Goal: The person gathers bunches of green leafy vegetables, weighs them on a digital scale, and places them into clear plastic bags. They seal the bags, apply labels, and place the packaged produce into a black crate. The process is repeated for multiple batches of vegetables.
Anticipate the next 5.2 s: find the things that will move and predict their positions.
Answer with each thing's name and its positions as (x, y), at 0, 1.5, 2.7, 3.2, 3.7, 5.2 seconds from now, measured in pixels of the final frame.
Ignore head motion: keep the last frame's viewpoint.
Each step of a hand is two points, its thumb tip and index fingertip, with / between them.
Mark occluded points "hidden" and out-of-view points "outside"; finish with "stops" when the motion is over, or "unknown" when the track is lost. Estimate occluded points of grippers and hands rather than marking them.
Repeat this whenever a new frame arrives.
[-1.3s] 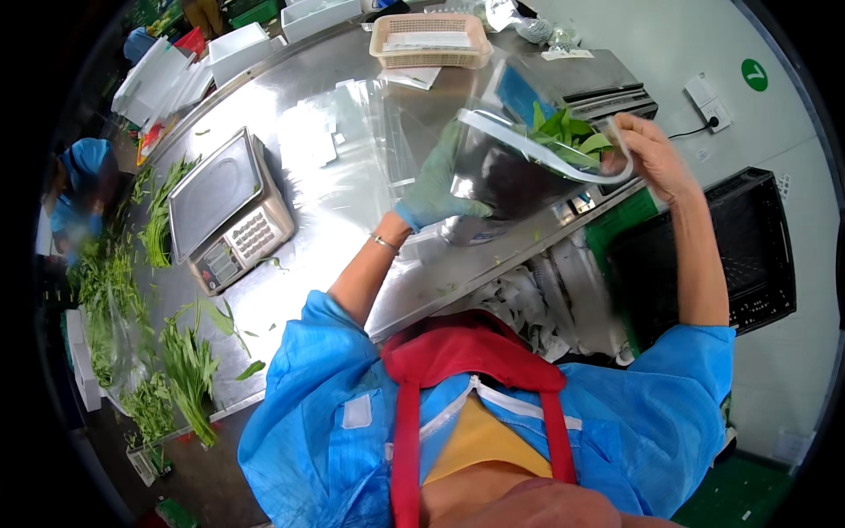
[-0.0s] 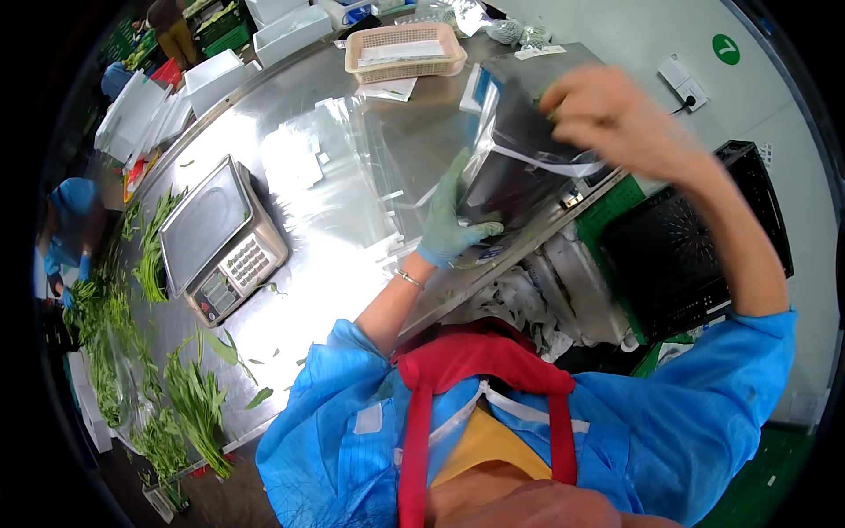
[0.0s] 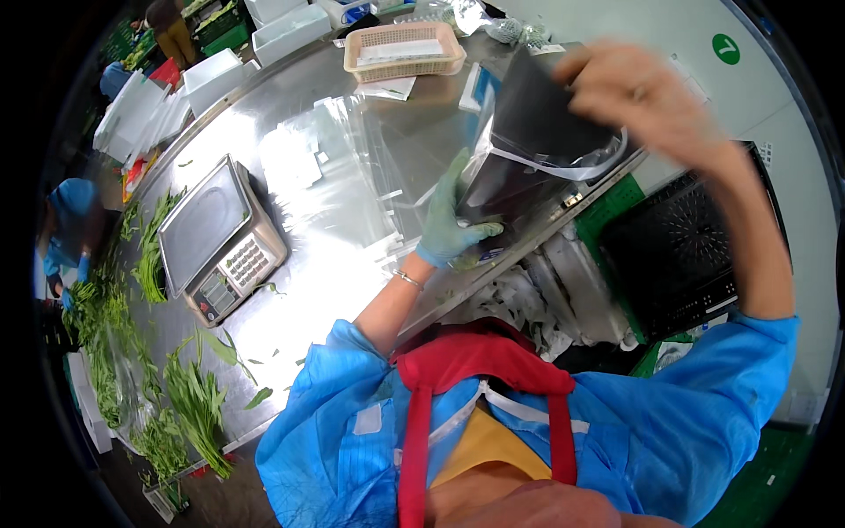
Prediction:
clear plastic bag of leafy greens: (508, 191) (444, 254) (462, 269) (461, 267) (448, 255) (443, 249)
curved black plastic sheet: (541, 121) (405, 135) stops
left hand: (501, 230)/(466, 158) (415, 279)/(409, 271) (501, 358)/(508, 325) (490, 344)/(500, 333) (514, 347)/(520, 337) (509, 356)/(517, 340)
right hand: (586, 116)/(583, 103) (501, 247)/(499, 238) (516, 331)/(510, 324) (500, 340)/(497, 325) (476, 261)/(482, 254) (477, 247)/(478, 224)

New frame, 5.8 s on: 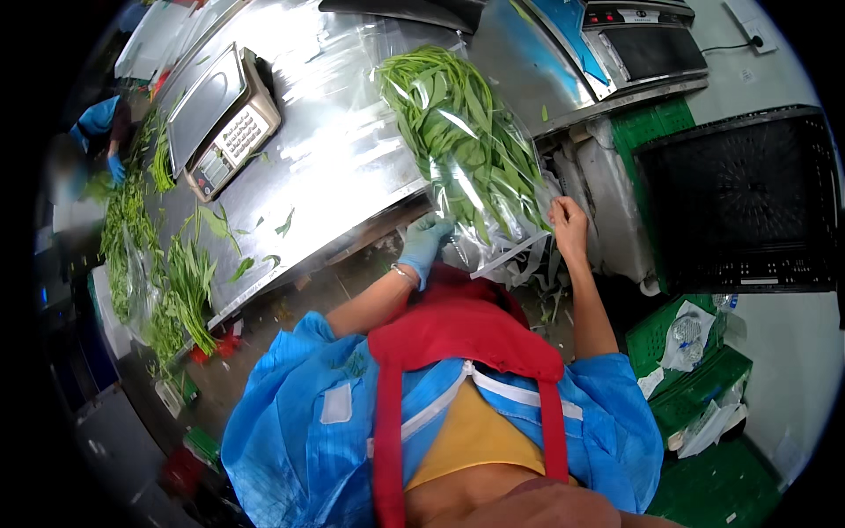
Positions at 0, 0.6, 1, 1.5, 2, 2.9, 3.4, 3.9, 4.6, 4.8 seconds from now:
clear plastic bag of leafy greens: (465, 148) (431, 120) (444, 158) (446, 165) (442, 155) (428, 135) (446, 162) (443, 161) stops
left hand: (450, 221)/(453, 224) (404, 189)/(413, 191) (430, 261)/(433, 260) (428, 262)/(429, 265) (416, 250)/(428, 250) (479, 194)/(498, 165) (425, 238)/(430, 240) stops
right hand: (553, 204)/(552, 202) (558, 164)/(556, 162) (555, 223)/(551, 227) (537, 245)/(534, 239) (500, 231)/(504, 215) (536, 253)/(540, 249) (544, 205)/(542, 211) (442, 276)/(435, 269) (495, 284)/(492, 277) (443, 277)/(437, 267)

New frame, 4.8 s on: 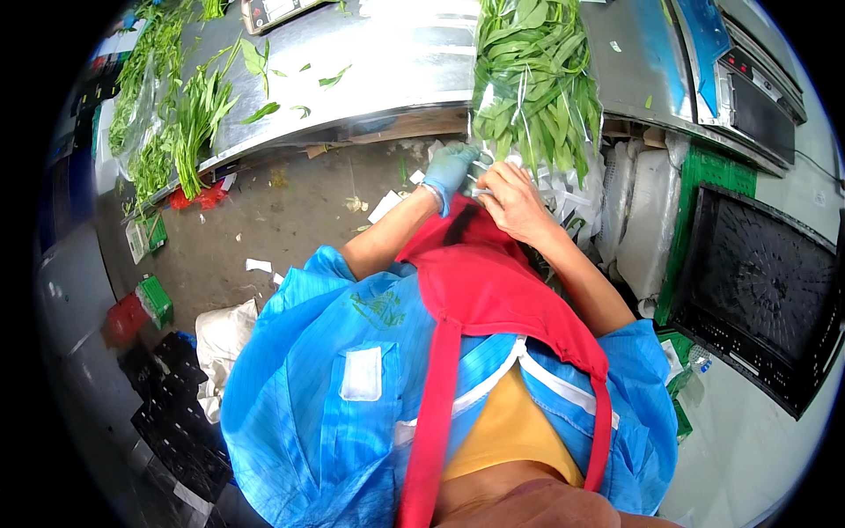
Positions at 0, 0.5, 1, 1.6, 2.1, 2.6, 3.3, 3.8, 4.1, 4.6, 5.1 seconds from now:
clear plastic bag of leafy greens: (536, 90) (535, 93) (533, 79) (533, 81) (521, 78) (521, 46) (523, 52) (519, 39) (520, 34) (574, 36) (632, 129)
left hand: (477, 145)/(481, 153) (471, 143)/(476, 153) (465, 145)/(473, 122) (458, 142)/(465, 134) (442, 141)/(453, 134) (436, 78)/(440, 85) (493, 62)/(503, 28) (519, 86)/(541, 67) (471, 77)/(490, 55) (535, 8)/(562, 13) (630, 81)/(649, 96)
right hand: (487, 197)/(487, 183) (496, 233)/(501, 229) (595, 142)/(587, 145) (597, 141)/(594, 147) (580, 161)/(567, 145) (590, 94)/(584, 107) (581, 91)/(581, 106) (538, 131)/(556, 83) (568, 115)/(565, 79) outside (654, 187)/(645, 180)

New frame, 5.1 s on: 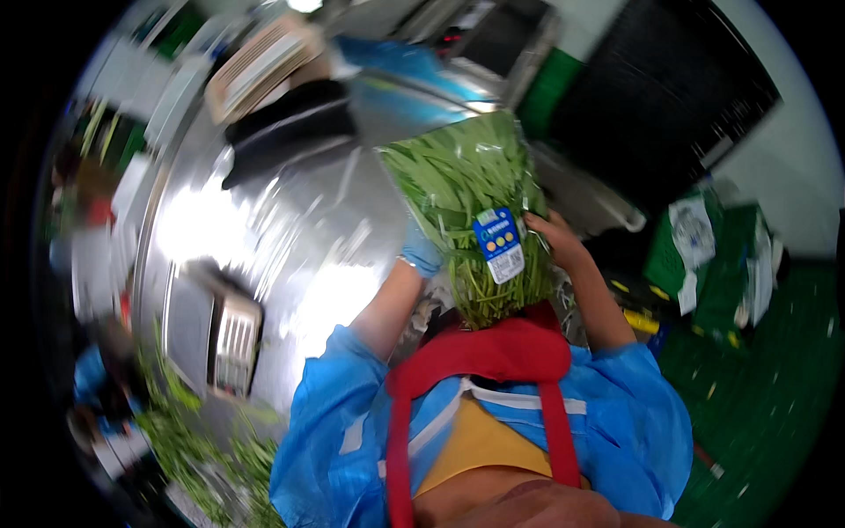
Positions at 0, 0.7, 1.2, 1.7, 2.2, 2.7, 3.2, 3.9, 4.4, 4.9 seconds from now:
clear plastic bag of leafy greens: (473, 214) (595, 152) (610, 157) stops
round vegetable in white foam net: hidden (684, 232) (684, 232) (672, 232) (672, 173) (526, 119) (485, 140) (475, 165) (451, 182) (449, 179)
round vegetable in white foam net: hidden (721, 230) (699, 245) (712, 258) (751, 212) (568, 191) (542, 224) (536, 231) (519, 235) (516, 228)
left hand: (432, 194)/(451, 180) (527, 152)/(539, 152) (684, 241)/(677, 220) (677, 236)/(670, 221) (662, 167)/(663, 171) (514, 117)/(519, 114) (471, 153)/(483, 143) (462, 184)/(469, 172) (459, 207)/(439, 190) (469, 205)/(442, 188)
right hand: (527, 217)/(520, 211) (619, 136)/(616, 137) (697, 239)/(710, 257) (702, 262)/(713, 270) (729, 254)/(750, 218) (576, 230)/(549, 167) (550, 189)/(546, 183) (558, 198)/(557, 188) (509, 105)/(506, 111) (488, 140)/(503, 142)

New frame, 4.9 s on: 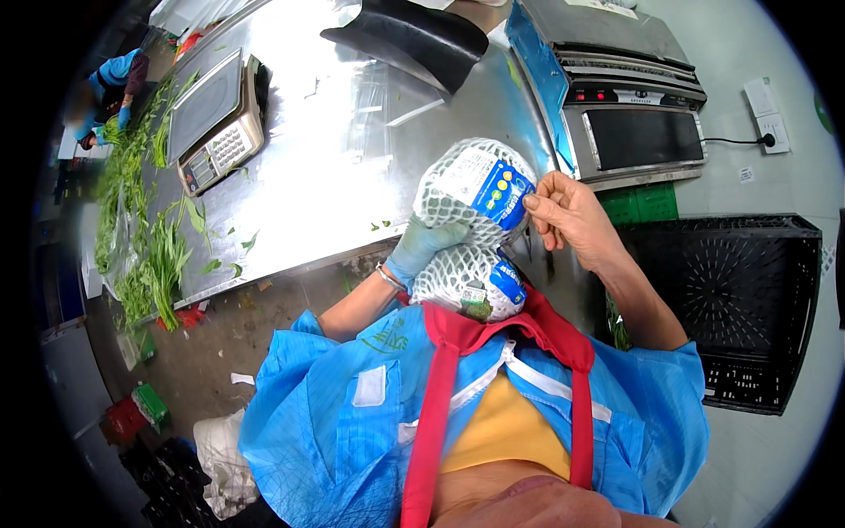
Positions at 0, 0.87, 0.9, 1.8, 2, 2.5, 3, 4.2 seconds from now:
round vegetable in white foam net: (475, 193) (464, 174) (464, 174) (444, 176) (435, 165) (455, 26) outside hidden
round vegetable in white foam net: (470, 284) (456, 265) (457, 265) (441, 251) (437, 231) (545, 77) outside hidden
left hand: (465, 228)/(466, 193) (458, 220)/(463, 178) (458, 220)/(463, 177) (424, 196)/(442, 190) (419, 186)/(440, 182) (441, 41)/(452, 43) outside unknown
right hand: (529, 197)/(540, 211) (520, 181)/(528, 191) (519, 180)/(528, 190) (530, 182)/(535, 159) (456, 256)/(475, 186) (584, 90)/(573, 71) outside (618, 92)/(647, 78)

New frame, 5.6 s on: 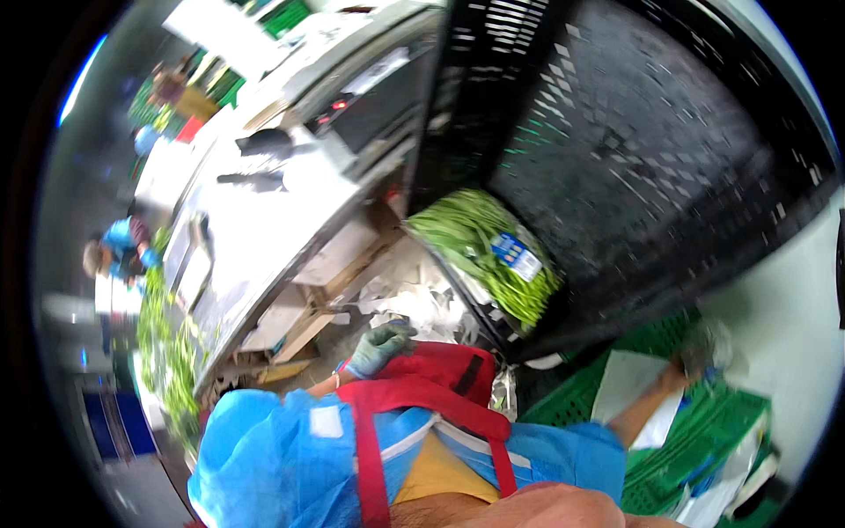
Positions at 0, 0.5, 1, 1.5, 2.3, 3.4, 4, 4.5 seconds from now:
round vegetable in white foam net: (706, 350) (663, 318) (318, 37) (340, 34) hidden hidden hidden hidden
bunch of leafy greens: (182, 383) (182, 383) (182, 383) (182, 383) (182, 383) (176, 377) (166, 337) (160, 342)
left hand: (401, 337)/(410, 335) (337, 302)/(345, 294) (249, 279)/(256, 274) (248, 265)/(253, 263) (211, 349)/(207, 351) (175, 384)/(177, 384) (160, 339)/(160, 337) (156, 346)/(158, 342)
right hand: (696, 361)/(702, 349) (690, 336)/(700, 299) (322, 27)/(329, 26) (334, 28)/(361, 16) (210, 172)/(213, 174) (203, 316)/(207, 316) (149, 342)/(149, 337) (164, 330)/(167, 326)

